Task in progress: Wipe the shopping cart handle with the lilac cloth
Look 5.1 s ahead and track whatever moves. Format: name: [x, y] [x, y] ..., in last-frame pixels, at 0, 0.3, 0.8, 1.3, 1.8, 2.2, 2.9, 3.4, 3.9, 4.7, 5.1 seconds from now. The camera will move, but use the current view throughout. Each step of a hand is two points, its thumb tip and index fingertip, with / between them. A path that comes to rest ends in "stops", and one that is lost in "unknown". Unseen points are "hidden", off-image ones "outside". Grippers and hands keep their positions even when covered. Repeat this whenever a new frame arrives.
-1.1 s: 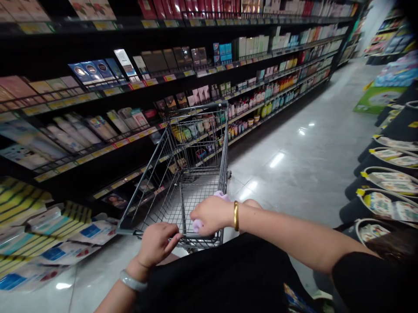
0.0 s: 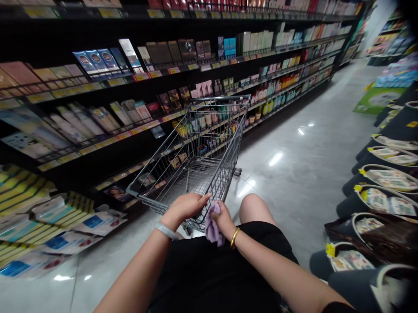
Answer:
metal shopping cart: [197, 165] [197, 164] [197, 162] [196, 163] [194, 165] [193, 167] [190, 168] [189, 168] [187, 162] [185, 160] [184, 155]
lilac cloth: [214, 223] [210, 220] [210, 218] [214, 197] [217, 183] [214, 185] [214, 178] [206, 188] [205, 176] [187, 204] [189, 166]
left hand: [211, 196]/[203, 211] [211, 195]/[200, 211] [212, 196]/[200, 212] [211, 197]/[199, 210] [211, 198]/[198, 211] [211, 199]/[198, 212] [204, 198]/[195, 214] [186, 201]/[177, 213] [176, 185]/[175, 197] [169, 183]/[166, 195] [172, 181]/[167, 195]
right hand: [214, 211]/[212, 205] [212, 210]/[213, 202] [212, 208]/[212, 201] [213, 195]/[214, 187] [215, 190]/[215, 182] [214, 186]/[214, 178] [211, 180]/[208, 178] [198, 185]/[196, 180] [190, 176]/[190, 176] [190, 191]/[187, 187] [188, 169]/[186, 164]

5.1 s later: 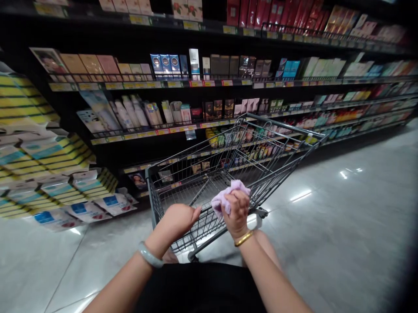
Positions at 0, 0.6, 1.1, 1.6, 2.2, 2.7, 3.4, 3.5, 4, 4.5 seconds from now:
metal shopping cart: [222, 178] [224, 180] [220, 180] [221, 183] [222, 194] [225, 203] [223, 203] [222, 205] stops
lilac cloth: [227, 197] [227, 205] [231, 196] [226, 204] [232, 215] [237, 227] [234, 238] [239, 245] [235, 234] [239, 229]
left hand: [202, 209]/[189, 220] [208, 203]/[198, 215] [223, 197]/[213, 208] [219, 198]/[208, 210] [205, 211]/[196, 221] [197, 219]/[187, 230] [231, 219]/[220, 227] [231, 218]/[219, 232] [227, 222]/[217, 237] [227, 219]/[219, 237]
right hand: [225, 200]/[225, 194] [225, 211]/[223, 205] [234, 201]/[232, 196] [228, 206]/[223, 201] [237, 221]/[231, 213] [241, 235]/[237, 229] [240, 233]/[233, 225] [250, 229]/[242, 224] [227, 248]/[231, 229] [241, 240]/[240, 225]

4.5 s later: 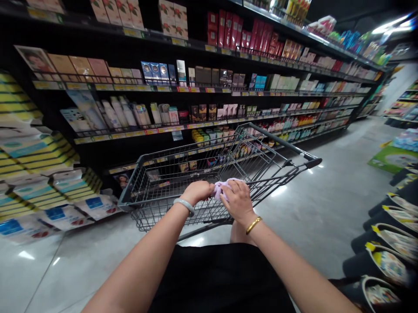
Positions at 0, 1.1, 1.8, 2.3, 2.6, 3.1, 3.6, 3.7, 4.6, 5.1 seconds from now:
metal shopping cart: [211, 178] [212, 173] [212, 174] [212, 174] [211, 174] [214, 173] [214, 171] stops
lilac cloth: [222, 188] [230, 184] [222, 186] [235, 180] [247, 177] [260, 179] [244, 186] [233, 191] [210, 200] [211, 209]
left hand: [214, 186]/[209, 200] [213, 186]/[210, 198] [215, 188]/[210, 199] [215, 184]/[211, 197] [216, 182]/[212, 196] [225, 182]/[212, 194] [227, 180]/[214, 191] [227, 180]/[214, 190] [210, 185]/[197, 192] [210, 185]/[197, 192]
right hand: [223, 194]/[223, 186] [229, 167]/[230, 168] [229, 196]/[226, 192] [239, 186]/[237, 182] [247, 182]/[250, 182] [259, 179]/[262, 179] [242, 186]/[246, 186] [234, 191]/[237, 189] [209, 203]/[210, 201] [211, 206]/[212, 206]

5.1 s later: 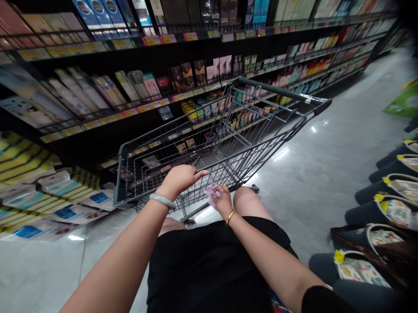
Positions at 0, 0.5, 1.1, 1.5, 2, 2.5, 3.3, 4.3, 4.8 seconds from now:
metal shopping cart: [209, 150] [212, 151] [212, 151] [214, 149] [215, 146] [217, 146] [213, 145] [206, 148] [208, 145]
lilac cloth: [213, 195] [211, 194] [204, 194] [200, 194] [197, 192] [199, 195] [212, 163] [203, 165] [203, 162]
left hand: [207, 172]/[193, 181] [208, 171]/[193, 182] [209, 171]/[193, 182] [212, 169]/[196, 181] [217, 167]/[200, 178] [219, 167]/[203, 176] [208, 165]/[202, 171] [200, 164]/[195, 174] [188, 159]/[185, 172]
right hand: [213, 192]/[214, 191] [211, 193]/[211, 192] [204, 194]/[204, 189] [202, 196]/[202, 190] [200, 193]/[201, 187] [201, 191]/[203, 184] [212, 173]/[212, 158] [205, 173]/[205, 162] [200, 159]/[203, 160]

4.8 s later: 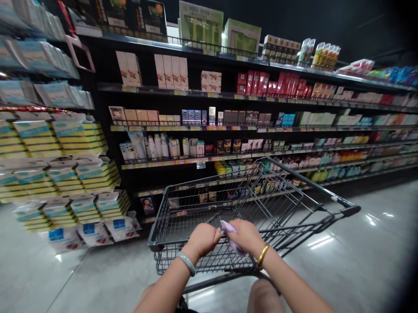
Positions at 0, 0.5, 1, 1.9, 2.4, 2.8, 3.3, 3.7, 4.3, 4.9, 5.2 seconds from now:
metal shopping cart: [238, 222] [234, 223] [235, 230] [240, 242] [242, 245] [239, 243] [240, 240] [239, 240] [239, 242] [235, 235] [235, 234]
lilac cloth: [232, 237] [239, 235] [243, 240] [242, 254] [257, 268] [263, 271] [265, 267] [265, 269] [282, 266] [266, 264] [304, 266]
left hand: [220, 229]/[213, 240] [216, 230]/[208, 240] [213, 232]/[202, 242] [215, 242]/[211, 253] [229, 250]/[223, 261] [228, 250]/[222, 262] [238, 252]/[233, 262] [237, 252]/[232, 262] [241, 252]/[234, 261] [259, 255]/[251, 263] [265, 252]/[253, 263]
right hand: [230, 233]/[232, 235] [236, 228]/[236, 231] [244, 236]/[241, 236] [243, 251]/[240, 251] [257, 258]/[254, 260] [260, 265]/[256, 264] [265, 258]/[261, 260] [264, 260]/[260, 261] [279, 263]/[276, 259] [272, 264]/[268, 260] [301, 265]/[297, 260]

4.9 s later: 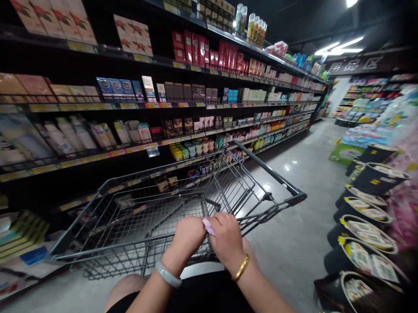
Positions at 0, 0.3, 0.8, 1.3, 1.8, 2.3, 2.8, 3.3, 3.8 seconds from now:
metal shopping cart: [183, 213] [183, 212] [186, 214] [190, 213] [191, 218] [200, 217] [226, 214] [252, 207] [270, 211]
lilac cloth: [209, 227] [238, 215] [227, 220] [219, 225] [238, 227] [242, 230] [288, 230] [318, 228] [342, 244]
left hand: [205, 221]/[200, 231] [210, 217]/[202, 230] [209, 220]/[201, 233] [209, 221]/[200, 233] [213, 224]/[204, 236] [230, 226]/[219, 236] [261, 223]/[248, 231] [289, 222]/[273, 229] [313, 229]/[293, 235]
right hand: [214, 224]/[211, 223] [236, 215]/[233, 213] [229, 222]/[227, 216] [223, 224]/[222, 221] [239, 223]/[238, 222] [245, 229]/[244, 227] [288, 227]/[287, 224] [318, 230]/[318, 229] [350, 245]/[351, 245]

